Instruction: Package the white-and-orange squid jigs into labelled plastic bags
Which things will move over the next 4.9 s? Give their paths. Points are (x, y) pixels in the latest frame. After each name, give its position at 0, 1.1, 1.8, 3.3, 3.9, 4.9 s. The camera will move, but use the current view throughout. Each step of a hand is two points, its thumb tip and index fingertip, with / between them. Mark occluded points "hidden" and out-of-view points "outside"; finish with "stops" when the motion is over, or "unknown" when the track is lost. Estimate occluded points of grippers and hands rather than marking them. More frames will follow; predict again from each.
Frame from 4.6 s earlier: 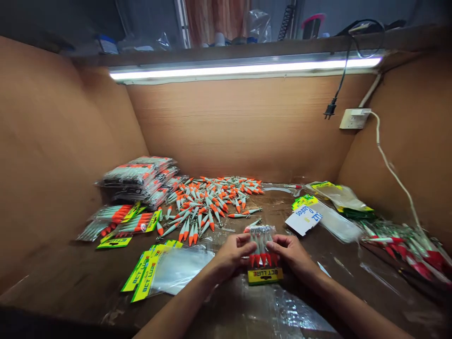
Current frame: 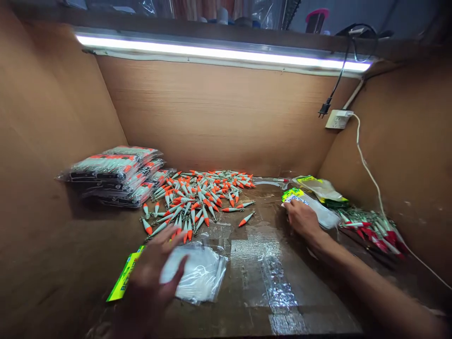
white card sleeve with blue lettering: hidden (228, 203) (235, 222) (228, 213) (225, 203) (223, 210)
white-and-orange squid jig: (246, 219) (249, 203) hidden hidden hidden hidden
right hand: (292, 210)/(286, 203) (259, 205)/(257, 200) (239, 228)/(235, 226) (234, 210)/(235, 211) unknown

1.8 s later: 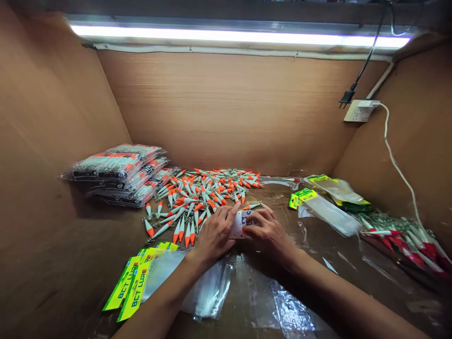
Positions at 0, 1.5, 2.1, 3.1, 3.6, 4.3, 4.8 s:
white card sleeve with blue lettering: (242, 224) (233, 215) (229, 204) (227, 212) (192, 186) (185, 185) (194, 190)
left hand: (233, 235)/(243, 204) (231, 227)/(232, 197) (223, 220)/(217, 191) (227, 223)/(226, 193) (196, 200)/(176, 174) (188, 201)/(165, 177) (194, 204)/(175, 179)
right hand: (246, 233)/(241, 230) (240, 213)/(241, 214) unknown

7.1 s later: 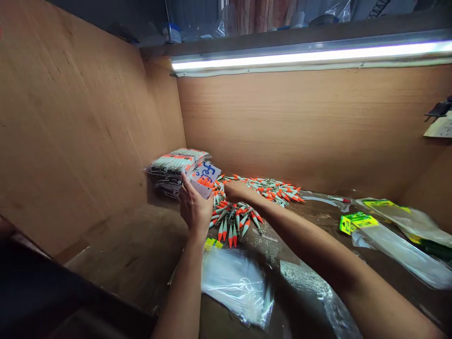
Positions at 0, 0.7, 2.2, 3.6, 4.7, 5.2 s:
white card sleeve with blue lettering: (204, 178) (291, 230) (313, 266) stops
clear bag with yellow label: hidden hidden hidden hidden (286, 222) (300, 228)
white-and-orange squid jig: hidden (330, 216) (310, 251) hidden hidden hidden
left hand: (212, 193)/(184, 174) (279, 245)/(278, 204) (310, 282)/(311, 247) (304, 256)/(302, 222) (286, 222)/(284, 219) (291, 225)/(286, 222)

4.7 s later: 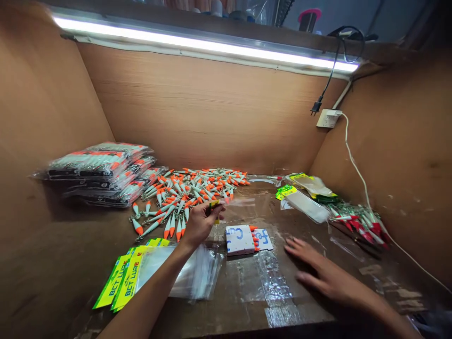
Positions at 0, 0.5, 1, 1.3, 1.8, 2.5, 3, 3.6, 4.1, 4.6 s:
white card sleeve with blue lettering: (248, 240) (248, 240) (248, 240) (248, 240) (240, 240) (260, 227) (269, 215) (266, 229) (257, 235) (254, 234)
clear bag with yellow label: (225, 207) (237, 209) (238, 211) (226, 226) (217, 231) (221, 218) (226, 206) (224, 215) (223, 222) (223, 219)
left hand: (223, 207)/(224, 204) (228, 209)/(226, 207) (230, 211)/(229, 211) (228, 218)/(227, 207) (222, 213)/(221, 222) (219, 210)/(223, 201) (219, 211)/(227, 202) unknown

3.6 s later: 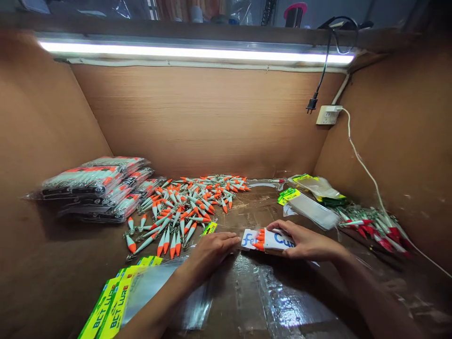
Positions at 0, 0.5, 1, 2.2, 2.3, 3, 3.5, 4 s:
white card sleeve with blue lettering: (267, 241) (257, 248) (254, 248) (250, 246) (250, 247) (247, 244) (250, 244) (254, 246)
clear bag with yellow label: (220, 228) (219, 235) (219, 232) (218, 232) (218, 233) (221, 238) (222, 239) (221, 244)
right hand: (285, 257)/(269, 232) (271, 267)/(254, 235) (273, 262)/(249, 235) (257, 265)/(245, 228) (256, 267)/(247, 227) (256, 266)/(253, 230) (257, 263)/(253, 235) (261, 268)/(254, 234)

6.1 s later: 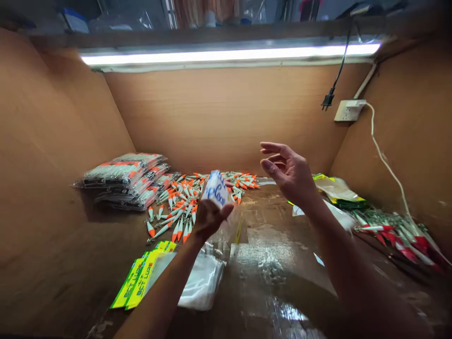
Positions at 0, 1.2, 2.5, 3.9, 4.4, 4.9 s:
white card sleeve with blue lettering: (218, 192) (237, 209) (235, 203) (234, 211) (238, 213) (237, 205)
clear bag with yellow label: (226, 231) (246, 251) (233, 238) (234, 242) (236, 242) (238, 235)
right hand: (262, 164)/(260, 146) (226, 206)/(235, 176) (230, 202)/(226, 186) (227, 213)/(222, 196) (236, 203)/(233, 187) (235, 197)/(235, 191)

